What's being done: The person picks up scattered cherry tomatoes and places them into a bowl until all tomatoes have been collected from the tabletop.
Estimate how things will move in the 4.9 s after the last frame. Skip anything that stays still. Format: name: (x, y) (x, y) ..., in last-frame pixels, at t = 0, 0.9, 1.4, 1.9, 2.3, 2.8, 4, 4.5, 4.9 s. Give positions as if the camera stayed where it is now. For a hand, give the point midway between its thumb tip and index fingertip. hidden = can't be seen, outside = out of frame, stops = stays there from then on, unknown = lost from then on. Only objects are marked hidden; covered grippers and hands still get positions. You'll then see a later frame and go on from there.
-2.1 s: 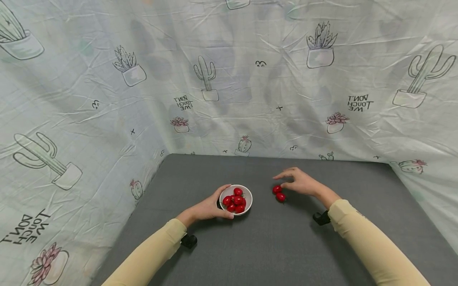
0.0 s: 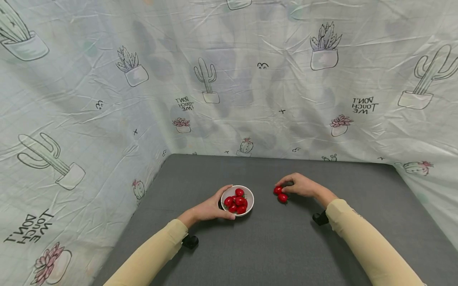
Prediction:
red cherry tomato: (278, 191) (276, 185) (266, 182) (255, 181) (246, 182) (239, 184) (230, 193) (231, 197) (231, 197)
right hand: (277, 190) (274, 184) (266, 182) (254, 181) (245, 182) (239, 184) (231, 188) stops

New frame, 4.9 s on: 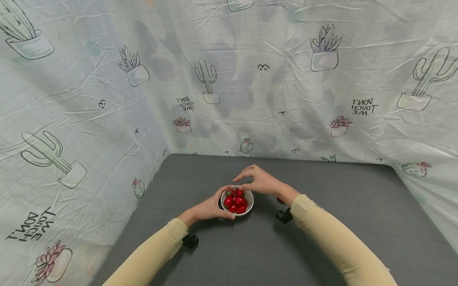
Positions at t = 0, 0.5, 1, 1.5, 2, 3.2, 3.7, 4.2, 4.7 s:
right hand: (235, 186) (245, 182) (260, 181) (275, 184) (284, 191) (287, 205) (288, 208) (287, 207) (282, 201)

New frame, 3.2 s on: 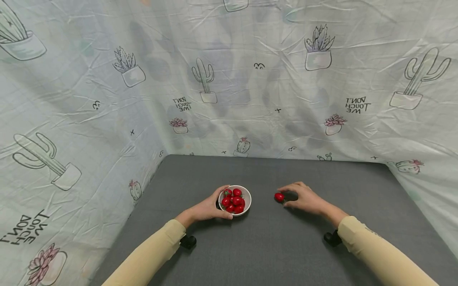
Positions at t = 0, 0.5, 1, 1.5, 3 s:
red cherry tomato: (279, 197) (279, 197) (280, 198) (275, 191) (247, 189)
right hand: (281, 199) (281, 202) (280, 201) (275, 194) (245, 192)

